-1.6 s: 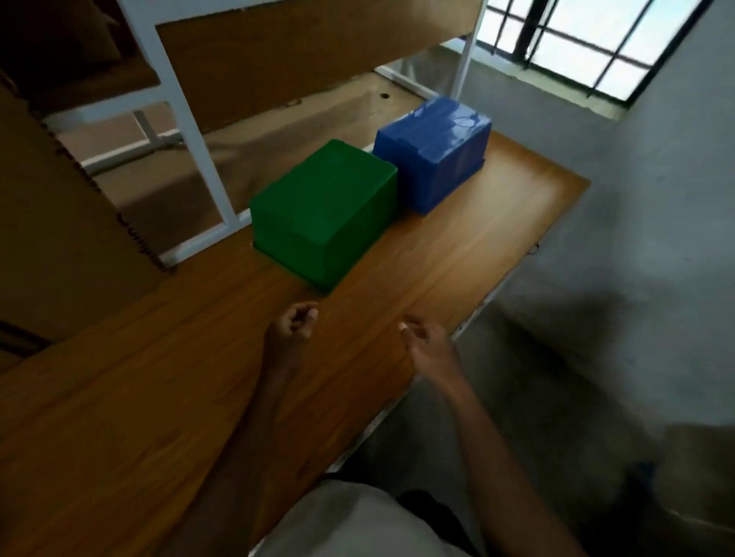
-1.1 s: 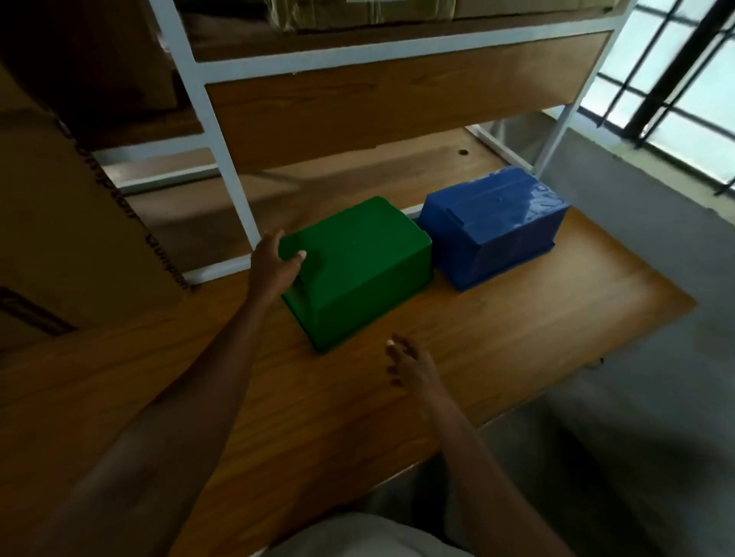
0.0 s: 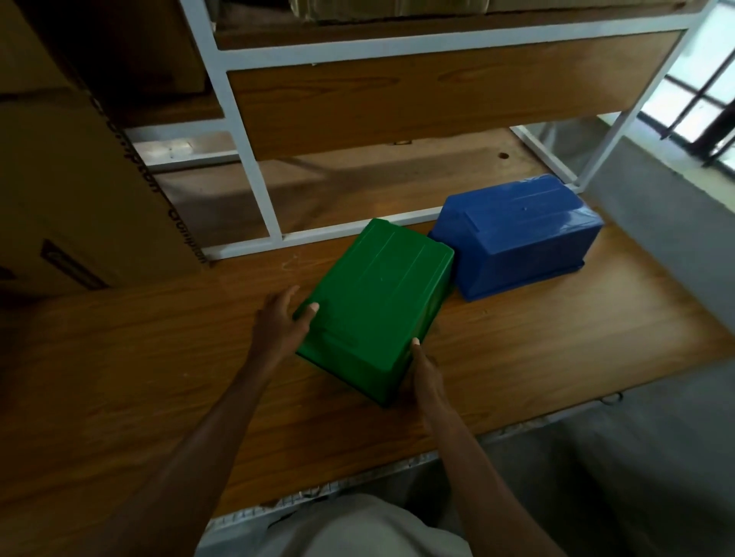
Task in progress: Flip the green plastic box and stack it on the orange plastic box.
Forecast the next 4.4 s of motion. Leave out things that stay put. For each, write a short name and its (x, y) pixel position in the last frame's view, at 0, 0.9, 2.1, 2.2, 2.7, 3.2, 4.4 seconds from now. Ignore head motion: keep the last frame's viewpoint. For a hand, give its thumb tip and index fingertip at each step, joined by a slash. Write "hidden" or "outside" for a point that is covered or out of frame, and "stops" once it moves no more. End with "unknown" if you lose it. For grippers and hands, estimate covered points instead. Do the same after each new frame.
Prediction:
green plastic box: (377, 308) (416, 301) (364, 324) (365, 324) (361, 335) (248, 439) outside
left hand: (316, 304)/(299, 294) (341, 349)/(348, 341) (296, 330)/(307, 323) (297, 329)/(305, 321) (287, 337)/(298, 328) (134, 478)/(153, 451) outside
right hand: (421, 336)/(417, 349) (454, 292)/(445, 284) (409, 298)/(420, 278) (416, 292)/(426, 279) (422, 303)/(406, 304) (318, 351)/(301, 359) outside

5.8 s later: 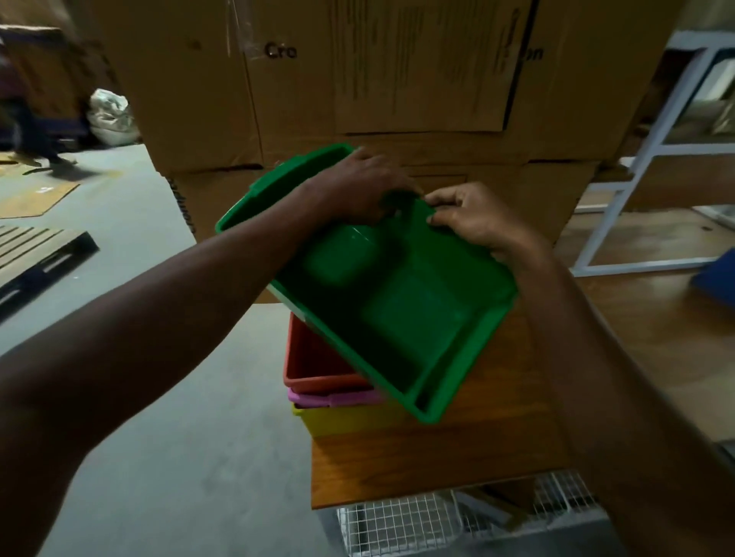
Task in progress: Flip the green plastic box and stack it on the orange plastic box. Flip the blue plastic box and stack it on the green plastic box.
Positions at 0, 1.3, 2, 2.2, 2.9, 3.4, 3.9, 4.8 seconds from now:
green plastic box: (379, 281) (355, 257) (352, 288) (351, 297) (351, 307) (352, 307) (352, 307) hidden
left hand: (396, 212)/(419, 188) (287, 234)/(297, 231) (285, 265)/(299, 274) (286, 276)/(300, 283) (286, 283)/(300, 291) (301, 256)/(302, 259) (491, 278)/(496, 279) outside
right hand: (428, 219)/(415, 208) (429, 229)/(414, 221) (413, 252)/(399, 257) (408, 260)/(397, 264) (405, 275)/(393, 278) (435, 278)/(431, 272) (595, 366)/(579, 355) outside

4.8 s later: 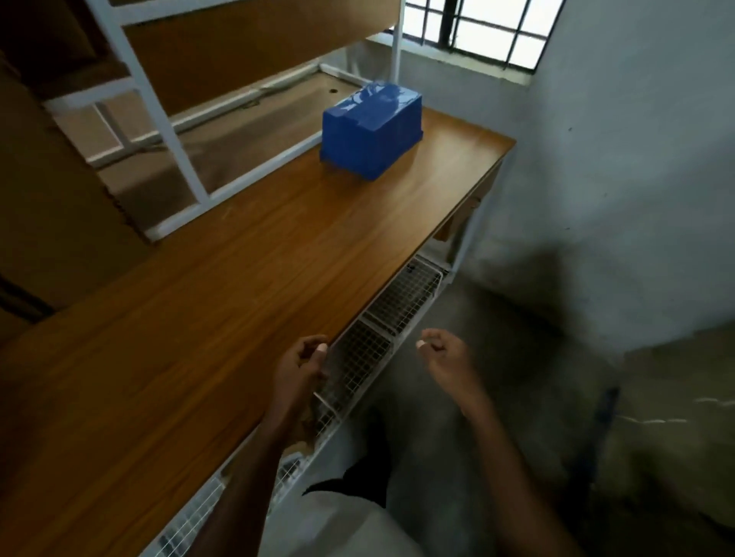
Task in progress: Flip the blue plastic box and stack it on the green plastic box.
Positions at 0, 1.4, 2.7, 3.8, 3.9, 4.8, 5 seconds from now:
blue plastic box: (372, 129) (382, 121) (414, 130) (411, 111) (406, 114) (381, 156) (382, 157)
left hand: (321, 346)/(327, 338) (355, 107)/(336, 102) (401, 121)/(394, 134) (401, 101)/(391, 100) (397, 102)/(391, 104) (361, 146)/(362, 151) (360, 144)/(360, 152)
right hand: (418, 344)/(417, 339) (424, 149)/(418, 154) (449, 124)/(444, 128) (430, 87)/(424, 88) (422, 92)/(417, 92) (396, 133)/(394, 128) (396, 126)/(395, 133)

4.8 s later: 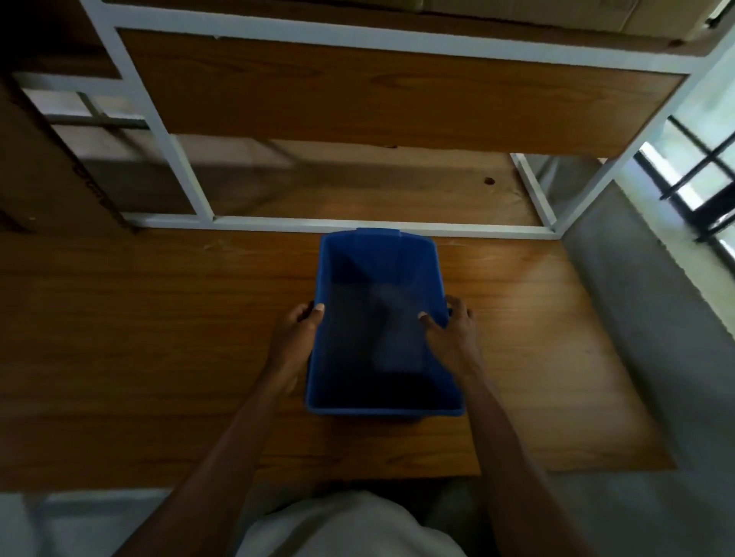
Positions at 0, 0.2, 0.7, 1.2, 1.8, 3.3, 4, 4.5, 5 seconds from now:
blue plastic box: (382, 323) (380, 326) (286, 367) outside outside outside outside outside outside
left hand: (322, 304)/(331, 308) (317, 302)/(328, 307) (188, 374)/(211, 373) outside outside outside outside outside outside
right hand: (418, 314)/(440, 301) (429, 306)/(427, 310) (347, 311)/(336, 314) (24, 349)/(22, 372) outside outside outside outside outside

